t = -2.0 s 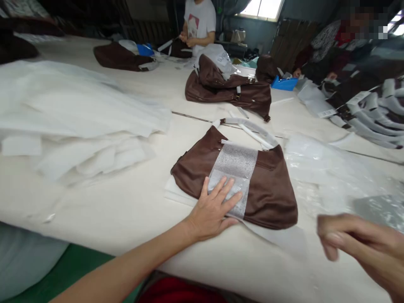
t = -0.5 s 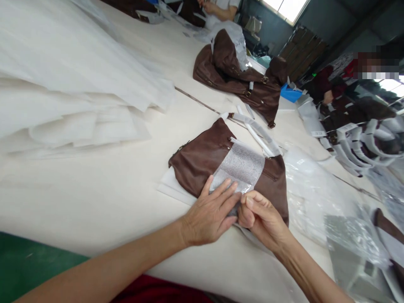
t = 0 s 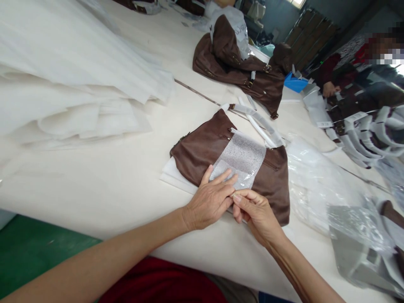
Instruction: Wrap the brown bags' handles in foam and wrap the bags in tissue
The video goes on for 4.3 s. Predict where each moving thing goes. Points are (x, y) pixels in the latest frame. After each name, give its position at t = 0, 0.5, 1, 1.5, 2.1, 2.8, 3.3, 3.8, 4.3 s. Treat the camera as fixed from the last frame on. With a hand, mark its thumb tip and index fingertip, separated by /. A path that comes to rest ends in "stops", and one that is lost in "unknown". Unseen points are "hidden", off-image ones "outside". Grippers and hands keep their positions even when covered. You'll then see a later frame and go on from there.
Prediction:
piece of clear tape: (237, 181) (244, 186) (224, 169) (219, 161) (228, 161) (241, 162) stops
left hand: (232, 197)/(237, 194) (230, 197)/(233, 200) (228, 199)/(232, 200) (227, 199)/(231, 201) (230, 200)/(233, 202) (227, 167)/(237, 150) (225, 137)/(227, 129) (195, 124)/(197, 132) (205, 125)/(206, 133)
right hand: (235, 195)/(231, 201) (252, 201)/(255, 210) (228, 176)/(230, 183) (222, 165)/(223, 163) (225, 174)/(224, 155) (233, 176)/(238, 155) (280, 166)/(281, 152) (288, 160)/(286, 160) (281, 162)/(274, 162)

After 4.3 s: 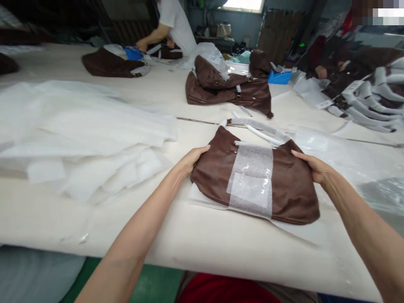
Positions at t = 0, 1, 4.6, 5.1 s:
brown handbag with tissue band: (252, 178) (261, 160) outside outside
left hand: (212, 146)/(215, 152) (205, 111)/(230, 122) unknown
right hand: (289, 156)/(284, 157) (284, 166)/(285, 168) outside unknown

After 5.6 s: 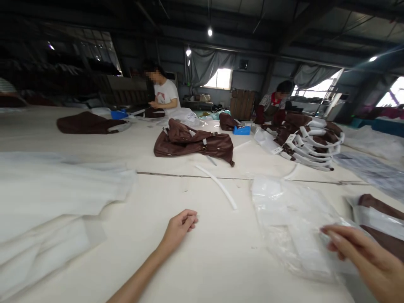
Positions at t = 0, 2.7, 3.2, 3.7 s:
brown handbag with white tag: (188, 136) (186, 140) (199, 192) (195, 188)
right hand: (312, 232)/(306, 227) (193, 137)/(196, 137) unknown

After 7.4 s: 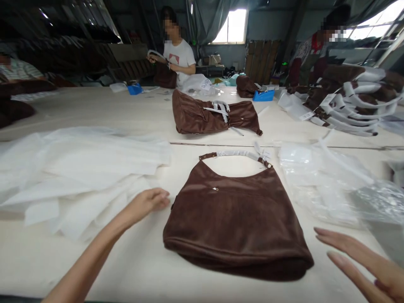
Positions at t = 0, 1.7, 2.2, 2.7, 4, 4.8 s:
brown handbag with white tag: (235, 221) (235, 221) (231, 208) (235, 205) (224, 214) (217, 215)
left hand: (168, 185)/(164, 186) (258, 153)/(255, 149) (254, 167)/(248, 167) unknown
right hand: (333, 262)/(317, 239) (279, 178)/(273, 174) (265, 164)/(266, 164) (269, 156)/(270, 157) (282, 228)/(281, 215) (284, 258)/(268, 239)

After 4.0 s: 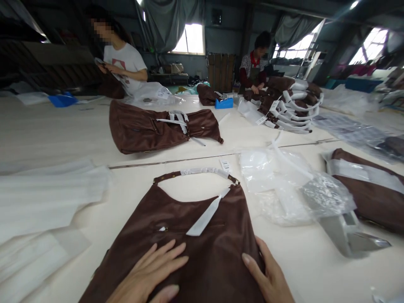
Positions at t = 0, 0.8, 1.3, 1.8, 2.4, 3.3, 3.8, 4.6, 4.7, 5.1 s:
brown handbag with white tag: (186, 252) (168, 267) (173, 281) (161, 299) (182, 279) outside outside outside outside outside
white foam strip: hidden hidden hidden hidden (324, 252) (270, 244) (256, 224) (294, 223) (293, 225) (304, 213)
second white foam strip: hidden hidden hidden hidden hidden (298, 258) (310, 214) hidden hidden hidden
left hand: (170, 285)/(183, 259) (222, 224)/(219, 219) (239, 201)/(232, 208) (239, 207)/(236, 209) (237, 199)/(232, 192) (282, 242)/(278, 241) (264, 223)/(260, 215) (242, 202)/(239, 203) (247, 209)/(238, 207) (242, 210)/(238, 195)
right hand: (249, 254)/(248, 234) outside/(233, 279) (300, 209)/(293, 205) (304, 201)/(299, 203) (346, 256)/(340, 261) (312, 265)/(301, 274) (327, 216)/(323, 223) (308, 245)/(310, 243) (314, 242)/(315, 237) (316, 220)/(314, 215)

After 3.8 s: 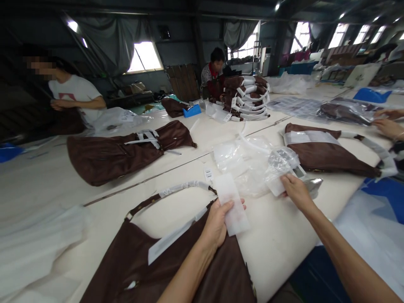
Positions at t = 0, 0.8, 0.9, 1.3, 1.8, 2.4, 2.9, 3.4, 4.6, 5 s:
brown handbag with white tag: (170, 265) (154, 284) (156, 283) (171, 267) (181, 251) (182, 255) (174, 268) (178, 261) (183, 240) (179, 236)
white foam strip: (231, 204) (257, 191) (258, 194) (261, 181) (243, 179) (224, 196) (223, 199) (210, 188) stops
left hand: (235, 200)/(234, 197) (215, 191)/(215, 193) (223, 196)/(216, 197) (217, 197)/(214, 187) (214, 198)/(213, 189) (213, 199)/(215, 204) (213, 198)/(210, 204) (214, 191)/(198, 185) (211, 192)/(207, 187) (214, 190)/(210, 189)
right hand: (283, 178)/(283, 185) (268, 203)/(272, 202) (271, 199)/(275, 196) (268, 182)/(270, 180) (242, 176)/(245, 178) (222, 195)/(220, 194) (222, 193)/(220, 192) (220, 190)/(221, 185) (216, 188)/(220, 186) (220, 185)/(222, 188)

